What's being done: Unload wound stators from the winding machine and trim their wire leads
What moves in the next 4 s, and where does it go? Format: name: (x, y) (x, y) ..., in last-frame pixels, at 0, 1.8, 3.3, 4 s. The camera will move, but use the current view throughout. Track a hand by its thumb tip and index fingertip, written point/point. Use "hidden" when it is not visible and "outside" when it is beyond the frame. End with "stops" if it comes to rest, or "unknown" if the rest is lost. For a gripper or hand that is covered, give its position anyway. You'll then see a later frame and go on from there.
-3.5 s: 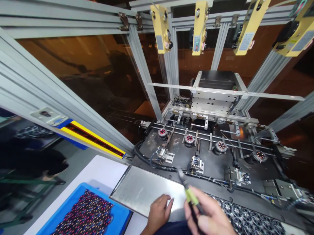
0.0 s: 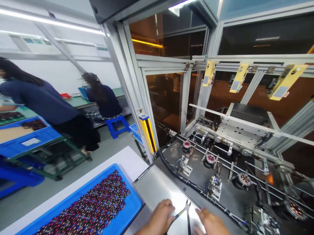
red wound stator: (187, 144) hidden (179, 186) (162, 190)
red wound stator: (211, 158) (211, 157) (201, 205) (169, 194)
right hand: (199, 229)/(195, 211) (211, 160)/(211, 157) (197, 214)/(197, 204) (205, 214)/(200, 203)

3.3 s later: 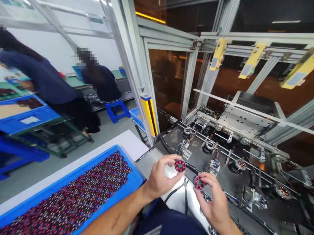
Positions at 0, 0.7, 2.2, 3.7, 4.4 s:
red wound stator: (180, 166) (162, 170) hidden (163, 168) (163, 168)
red wound stator: (199, 183) (169, 172) stops
copper wound stator: (240, 164) (240, 164) (247, 167) (216, 174) (157, 174)
copper wound stator: (283, 191) (283, 191) (280, 194) hidden (162, 180)
left hand: (179, 170)/(174, 162) (166, 168)/(168, 158) (248, 170)/(250, 168) (214, 183)/(206, 165) (158, 178)/(156, 172)
right hand: (196, 189)/(197, 181) (202, 191)/(199, 182) (277, 196)/(277, 191) (288, 199)/(283, 195) (162, 190)/(163, 185)

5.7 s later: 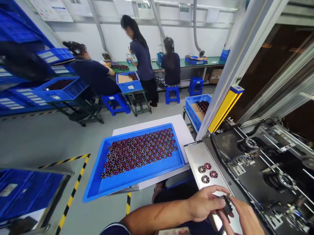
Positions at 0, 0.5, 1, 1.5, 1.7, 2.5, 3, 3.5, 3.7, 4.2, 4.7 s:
bare dark stator core: (227, 205) (229, 194) (245, 209) (254, 218) (252, 220) (249, 144) stops
left hand: (223, 204)/(230, 194) (229, 191)/(230, 187) (247, 209)/(249, 204) (260, 224)/(261, 217) (261, 232)/(262, 225) (205, 163)/(202, 154) (207, 164)/(203, 155) (206, 165)/(204, 155) (207, 165)/(204, 155) (211, 170)/(208, 157) outside

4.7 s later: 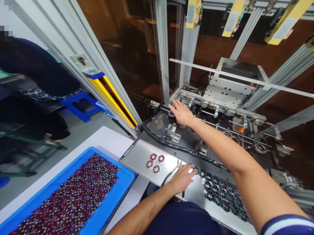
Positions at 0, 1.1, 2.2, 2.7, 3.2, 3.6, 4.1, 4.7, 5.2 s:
bare dark stator core: (195, 170) (193, 199) (196, 123) (196, 122) (196, 122) (197, 122) (198, 124) stops
bare dark stator core: hidden hidden (211, 194) (211, 194) (204, 195) (199, 195) (205, 200) (217, 208) (232, 137)
left hand: (192, 181)/(197, 173) (198, 216)/(202, 196) (183, 185)/(185, 177) (184, 189)/(186, 180) unknown
right hand: (174, 115)/(169, 107) (203, 210)/(197, 210) (196, 125)/(194, 122) (195, 125)/(194, 123) (195, 126)/(195, 124) (197, 123)/(197, 120) (211, 205)/(203, 192) (219, 216)/(209, 219) (234, 136)/(232, 139)

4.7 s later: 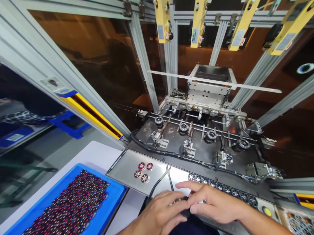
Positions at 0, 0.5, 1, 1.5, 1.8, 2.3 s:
bare dark stator core: (187, 205) (212, 135) stops
bare dark stator core: (196, 188) (196, 188) (191, 193) (181, 185) (175, 192) (174, 201)
left hand: (184, 217)/(192, 206) (190, 205)/(197, 192) (192, 201)/(192, 195) (181, 190)/(184, 184) (175, 199)/(174, 186) (169, 212)/(170, 194)
right hand: (189, 213)/(181, 218) (214, 134)/(214, 137) (210, 136)/(208, 133) (208, 137)/(207, 135) (208, 137)/(208, 132) (182, 207)/(172, 198)

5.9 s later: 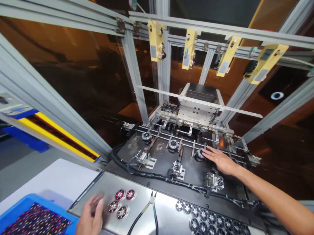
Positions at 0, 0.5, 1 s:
left hand: (103, 200)/(99, 194) (105, 194)/(104, 188) (108, 195)/(106, 189)
right hand: (219, 161)/(202, 154) (202, 154)/(190, 148) (180, 148)/(171, 145)

